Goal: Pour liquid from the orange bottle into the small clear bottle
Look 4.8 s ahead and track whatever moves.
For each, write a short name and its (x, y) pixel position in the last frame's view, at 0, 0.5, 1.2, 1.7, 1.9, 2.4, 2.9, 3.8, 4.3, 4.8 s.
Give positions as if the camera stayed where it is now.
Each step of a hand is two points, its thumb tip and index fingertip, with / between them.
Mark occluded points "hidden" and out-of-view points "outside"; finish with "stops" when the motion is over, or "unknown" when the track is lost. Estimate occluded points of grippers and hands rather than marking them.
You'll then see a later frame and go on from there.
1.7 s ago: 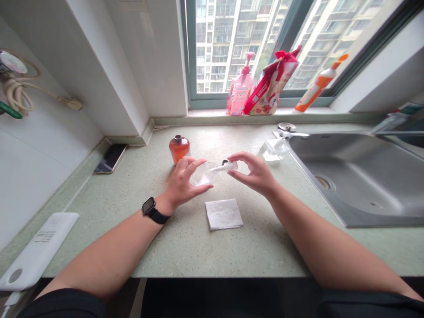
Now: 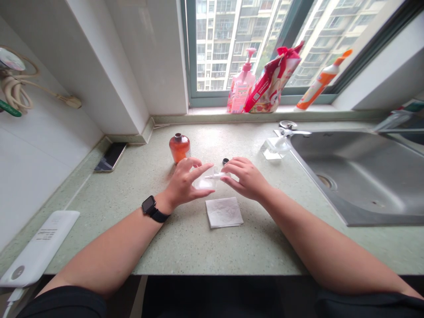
clear square bottle: (204, 179) (205, 178) (203, 175) (204, 175) (204, 175) (204, 176) (205, 178) (206, 179) (146, 129) (133, 146)
white pump head: (221, 176) (221, 175) (221, 172) (220, 171) (220, 172) (221, 172) (223, 174) (222, 174) (135, 115) (128, 137)
left hand: (213, 191)/(213, 165) (212, 187)/(214, 166) (211, 185)/(211, 162) (211, 185)/(211, 162) (211, 185)/(211, 162) (211, 185)/(211, 162) (213, 189)/(212, 164) (215, 190)/(212, 163) (149, 137)/(125, 126) (140, 148)/(122, 148)
right hand: (218, 180)/(221, 176) (222, 178)/(220, 176) (219, 181)/(219, 168) (219, 181)/(220, 170) (220, 184)/(218, 171) (217, 182)/(218, 169) (221, 178)/(219, 174) (226, 179)/(222, 170) (229, 168)/(224, 158) (226, 167)/(224, 159)

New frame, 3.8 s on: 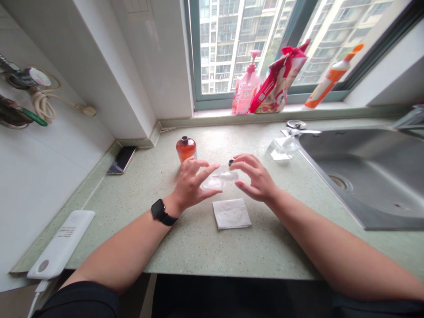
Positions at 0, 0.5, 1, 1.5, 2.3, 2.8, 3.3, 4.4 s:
clear square bottle: (213, 180) (155, 134) (143, 150) stops
white pump head: (229, 176) (146, 121) (138, 142) stops
clear square bottle: (282, 150) (282, 150) (282, 150) (282, 150) (282, 150) (282, 150) (282, 150) (253, 150)
white pump head: (290, 135) (290, 135) (290, 135) (290, 135) (290, 135) (290, 135) (290, 135) (262, 132)
orange bottle: (186, 149) (186, 149) (186, 149) (186, 149) (191, 153) (195, 157) (194, 156) (189, 154)
small black cap: (231, 163) (231, 163) (231, 163) (231, 163) (234, 168) (231, 168) (241, 165) (242, 166)
left hand: (222, 192)/(218, 165) (158, 141)/(136, 131) (148, 151)/(132, 152) (149, 150)/(126, 143) (194, 162)/(182, 145) (202, 170)/(190, 147) (201, 167)/(187, 147) (203, 174)/(198, 158)
right hand: (233, 181)/(229, 171) (236, 169)/(230, 160) (233, 168)/(230, 160) (235, 166)/(234, 158) (234, 170)/(227, 166) (230, 171)/(228, 170) (239, 166)/(235, 160) (251, 153)/(266, 131)

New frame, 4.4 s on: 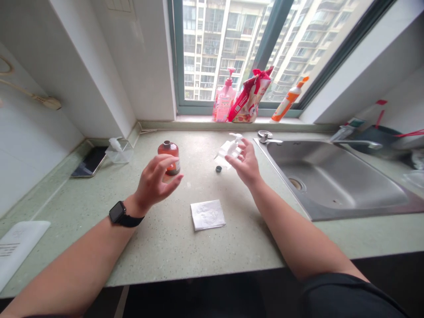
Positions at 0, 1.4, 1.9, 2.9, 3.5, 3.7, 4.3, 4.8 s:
clear square bottle: (229, 155) (196, 183) (197, 179) (198, 180) (197, 182) (198, 182) (195, 177) (194, 175)
white pump head: (236, 139) (206, 175) (202, 173) (206, 165) (208, 166) (209, 166) (221, 162) (219, 168)
left hand: (181, 176)/(177, 160) (203, 199)/(196, 175) (199, 194)/(192, 169) (201, 195)/(194, 170) (201, 197)/(196, 172) (200, 196)/(195, 172) (199, 190)/(190, 168) (198, 188)/(189, 166)
right hand: (226, 157)/(239, 138) (198, 185)/(199, 177) (215, 162)/(215, 155) (208, 174)/(203, 169) (206, 177)/(203, 169) (210, 171)/(207, 165) (220, 166)/(219, 161) (217, 172)/(217, 168)

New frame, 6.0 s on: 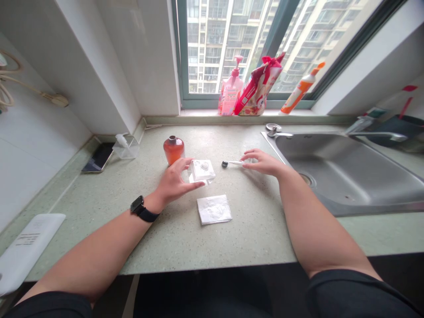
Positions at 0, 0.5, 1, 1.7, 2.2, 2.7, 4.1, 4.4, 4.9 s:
clear square bottle: (201, 171) (201, 172) (202, 171) (205, 168) (214, 157) (220, 151) (224, 153) stops
orange bottle: (174, 150) (174, 150) (174, 150) (174, 150) (174, 153) (182, 155) (194, 165) stops
left hand: (205, 184)/(196, 162) (205, 184)/(196, 162) (205, 184)/(196, 162) (202, 186)/(191, 153) (182, 161)/(166, 144) (189, 167)/(178, 147) (200, 178)/(192, 154) stops
right hand: (242, 167)/(240, 165) (240, 169)/(239, 163) (241, 152)/(239, 144) (206, 184)/(207, 161) (212, 170)/(216, 152) (218, 164)/(225, 143) (225, 162)/(228, 140) stops

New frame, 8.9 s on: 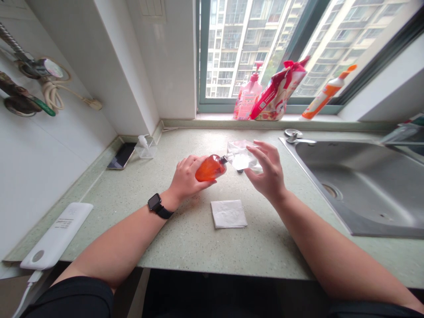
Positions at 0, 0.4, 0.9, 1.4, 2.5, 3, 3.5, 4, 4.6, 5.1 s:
right hand: (248, 165)/(246, 147) (249, 165)/(247, 147) (251, 165)/(248, 147) (251, 164)/(248, 147) (252, 164)/(247, 146) (252, 164)/(247, 147) (248, 165)/(246, 146) (238, 169)/(245, 145) stops

